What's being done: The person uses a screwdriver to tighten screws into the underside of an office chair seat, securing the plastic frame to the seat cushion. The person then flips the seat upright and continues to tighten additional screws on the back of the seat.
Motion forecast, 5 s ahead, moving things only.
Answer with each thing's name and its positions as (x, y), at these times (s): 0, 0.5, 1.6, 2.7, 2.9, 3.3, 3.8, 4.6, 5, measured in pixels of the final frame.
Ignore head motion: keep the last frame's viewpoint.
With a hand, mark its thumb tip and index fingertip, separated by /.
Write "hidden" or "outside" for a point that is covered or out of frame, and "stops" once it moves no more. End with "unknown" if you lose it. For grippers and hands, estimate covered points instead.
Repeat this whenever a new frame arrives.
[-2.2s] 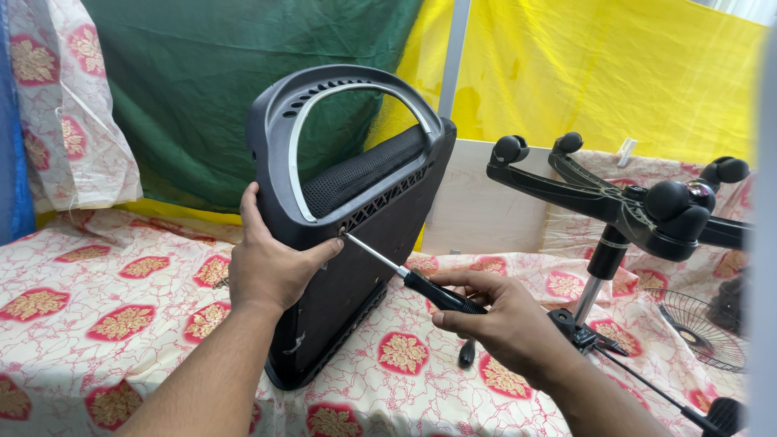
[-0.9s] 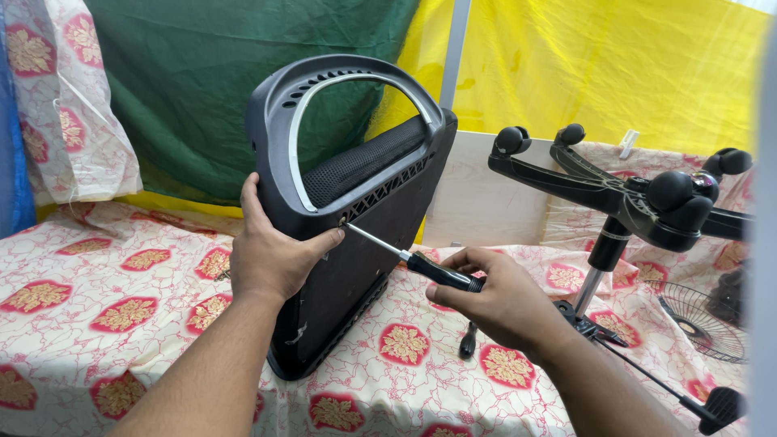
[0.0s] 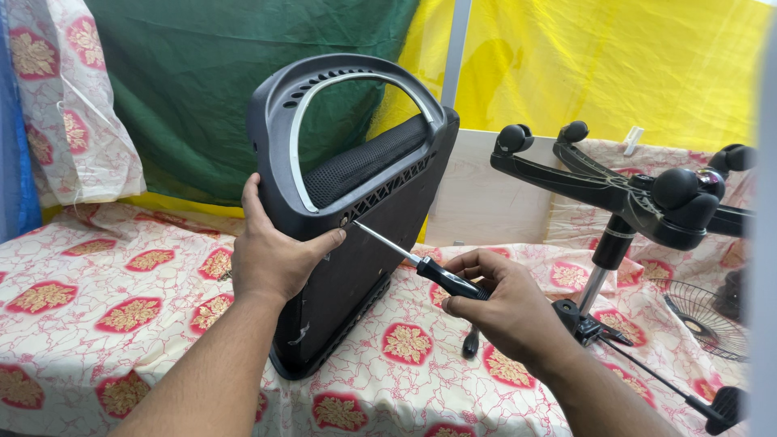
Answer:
black office chair seat with armrests: (353, 223) (357, 222) (361, 208) stops
large black-handled screwdriver: (429, 268) (429, 265) (393, 216) (386, 213) (394, 229) (394, 239) (392, 236) (380, 228) (385, 230)
left hand: (339, 240)/(253, 176) (344, 241)/(255, 176) (331, 250)/(284, 167) (331, 255)/(281, 166) (331, 255)/(279, 166) (330, 252)/(280, 167) stops
right hand: (448, 307)/(444, 276) (392, 261)/(390, 263) (356, 221)/(359, 221) (354, 220)/(360, 223) (354, 223)/(356, 227) (353, 223)/(357, 227) (355, 215)/(355, 226) (355, 208)/(359, 221) (356, 211)/(361, 228)

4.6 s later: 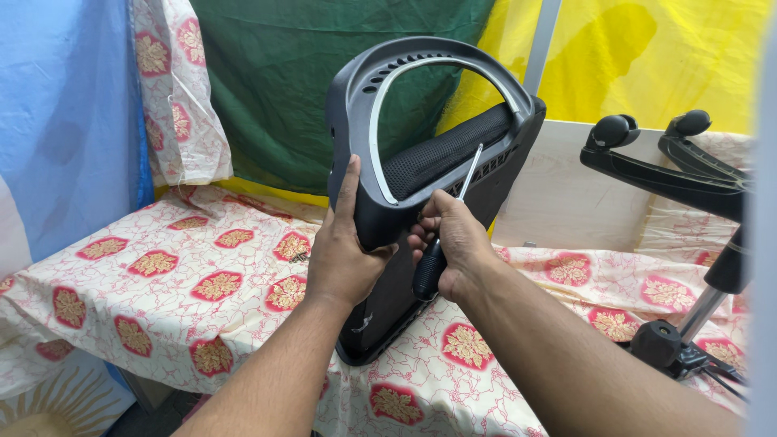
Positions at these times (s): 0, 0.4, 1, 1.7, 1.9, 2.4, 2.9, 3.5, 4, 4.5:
black office chair seat with armrests: (429, 205) (427, 205) (428, 204) (408, 204) (402, 204) (416, 195) (446, 198) stops
large black-handled screwdriver: (448, 226) (454, 229) (454, 216) (485, 318) (486, 345) (519, 368) (517, 339) (507, 278) (486, 219) (486, 217)
small metal screw: hidden hidden (423, 219) (459, 298) (465, 319) hidden hidden hidden hidden hidden
left hand: (396, 245)/(348, 156) (393, 245)/(349, 157) (393, 246)/(350, 159) (417, 246)/(338, 157) (410, 228)/(340, 156) (407, 219)/(328, 170) (410, 223)/(331, 191) (406, 220)/(332, 213) (395, 207)/(342, 206) (388, 209)/(304, 197)
right hand: (424, 204)/(426, 218) (424, 208)/(429, 225) (429, 214)/(431, 219) (467, 286)/(467, 293) (471, 314)/(470, 320) (501, 351)/(497, 353) (497, 331)/(496, 336) (495, 256)/(486, 265) (473, 196)/(468, 208) (474, 196)/(456, 205)

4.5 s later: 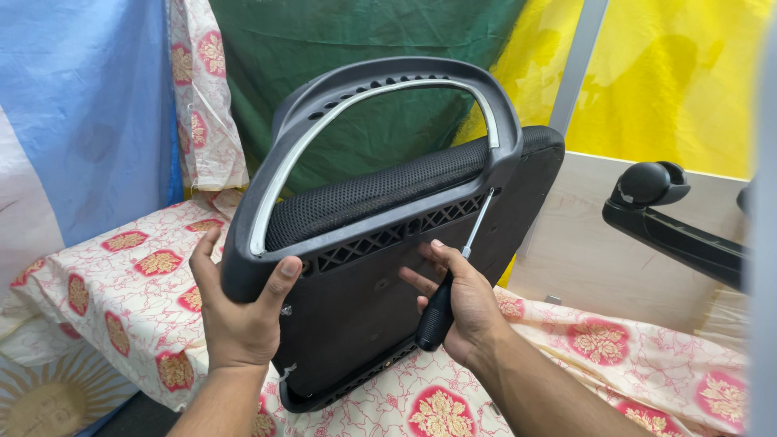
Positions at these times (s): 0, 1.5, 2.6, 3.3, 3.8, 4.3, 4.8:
black office chair seat with armrests: (386, 243) (371, 251) (381, 241) (382, 239) (375, 241) stops
large black-handled screwdriver: (456, 272) (498, 287) (540, 270) (541, 258) (537, 265) stops
left hand: (292, 259)/(220, 228) (463, 231)/(434, 165) (482, 235)/(429, 177) (461, 243)/(429, 179) (447, 242)/(433, 176) stops
right hand: (439, 245)/(424, 251) (508, 299)/(491, 311) (567, 282)/(550, 277) (580, 272)/(557, 262) (556, 268)/(549, 301) (564, 283)/(558, 279) (574, 279)/(557, 293)

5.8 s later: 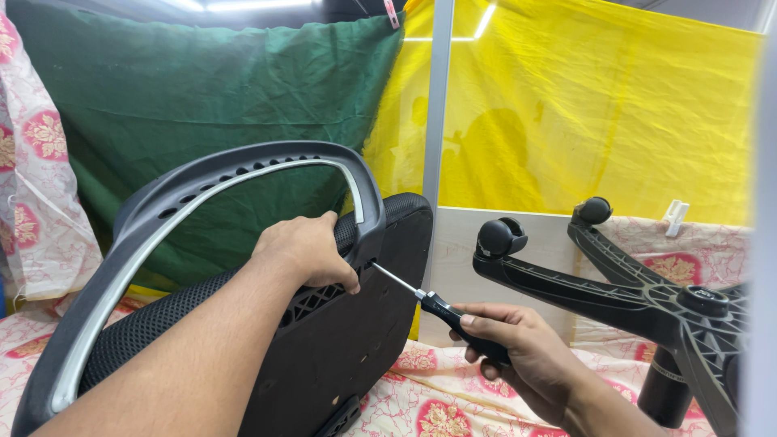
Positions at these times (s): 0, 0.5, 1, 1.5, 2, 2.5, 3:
right hand: (469, 313)/(451, 318) (450, 316)/(450, 306) (473, 313)/(459, 304) (451, 313)/(456, 314) (465, 305)/(470, 337) (466, 311)/(452, 351) (444, 328)/(456, 310)

